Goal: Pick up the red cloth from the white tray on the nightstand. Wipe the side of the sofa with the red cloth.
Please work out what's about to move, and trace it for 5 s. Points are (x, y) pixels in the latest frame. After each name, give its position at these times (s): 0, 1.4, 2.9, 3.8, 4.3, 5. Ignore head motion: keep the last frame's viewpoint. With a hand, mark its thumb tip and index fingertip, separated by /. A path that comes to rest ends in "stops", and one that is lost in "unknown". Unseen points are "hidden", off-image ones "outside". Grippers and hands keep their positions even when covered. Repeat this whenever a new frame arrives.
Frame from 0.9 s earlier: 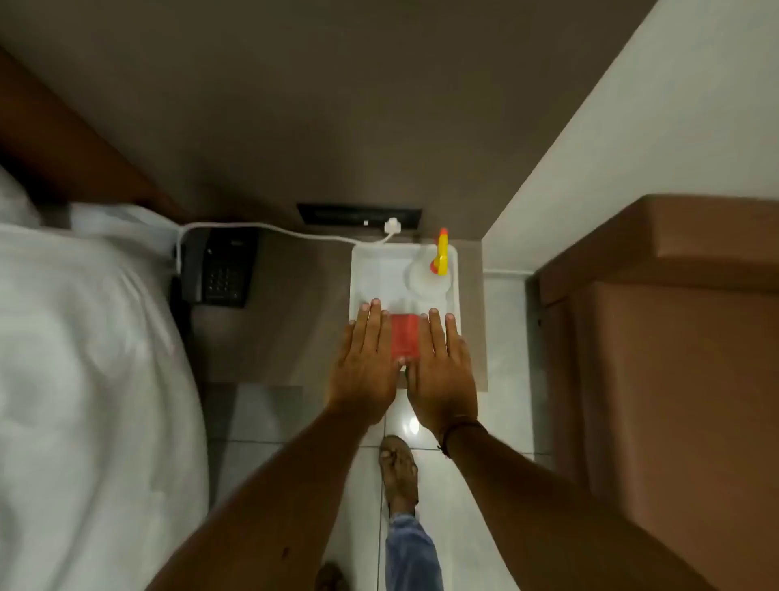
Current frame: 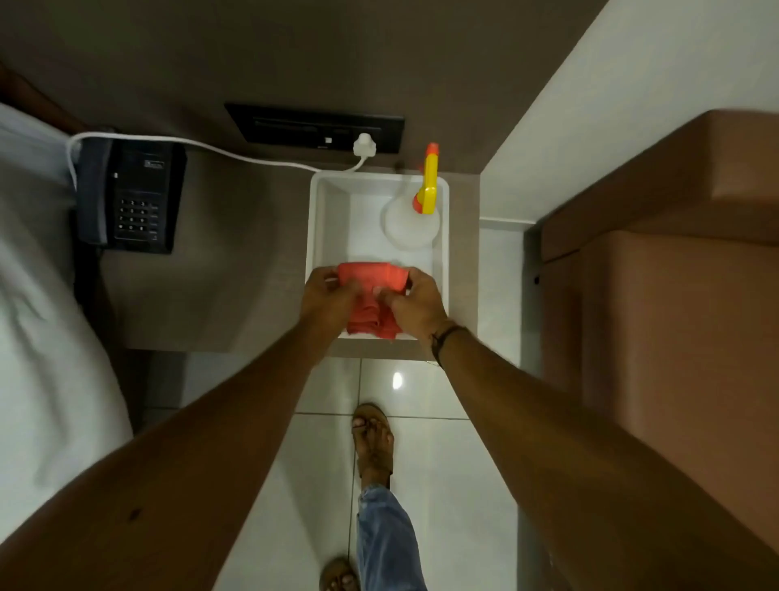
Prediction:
red cloth: (372, 295) (523, 581) (559, 570) outside outside outside
left hand: (362, 287)/(349, 278) (529, 583)/(524, 564) (568, 584)/(552, 545) outside outside outside
right hand: (380, 296)/(387, 286) outside outside outside outside outside

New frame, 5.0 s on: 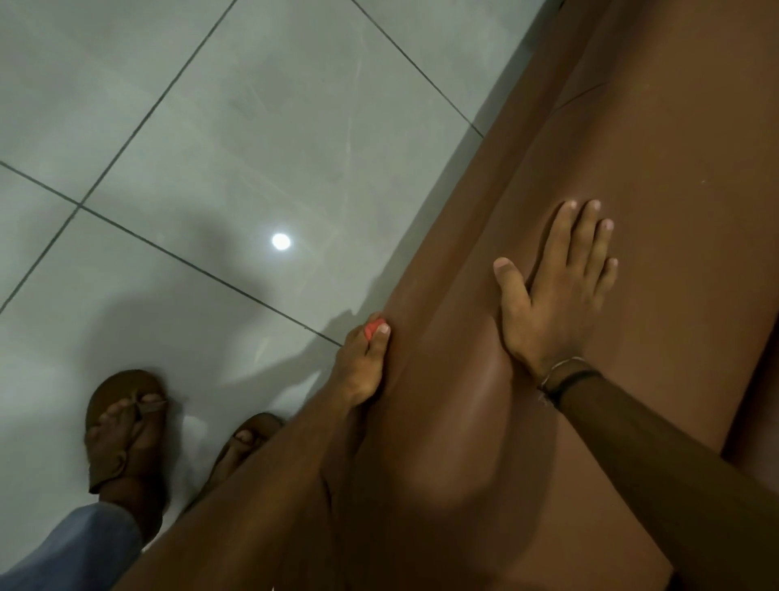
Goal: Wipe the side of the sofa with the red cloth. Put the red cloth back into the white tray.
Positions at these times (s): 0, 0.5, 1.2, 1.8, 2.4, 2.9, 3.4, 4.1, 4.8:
red cloth: (374, 329) (350, 381) (383, 314) (415, 263) (465, 203) (500, 144) (525, 95) outside outside
left hand: (389, 319)/(386, 313) (362, 371)/(360, 360) (392, 314)/(386, 311) (434, 255)/(423, 264) (491, 181)/(478, 197) (521, 128)/(500, 143) (546, 84)/(532, 109) outside outside
right hand: (506, 258)/(581, 204) (490, 289)/(565, 234) (483, 296)/(560, 241) (481, 295)/(554, 244) (508, 265)/(564, 217) (557, 175)/(612, 126) (555, 179)/(602, 137) outside outside

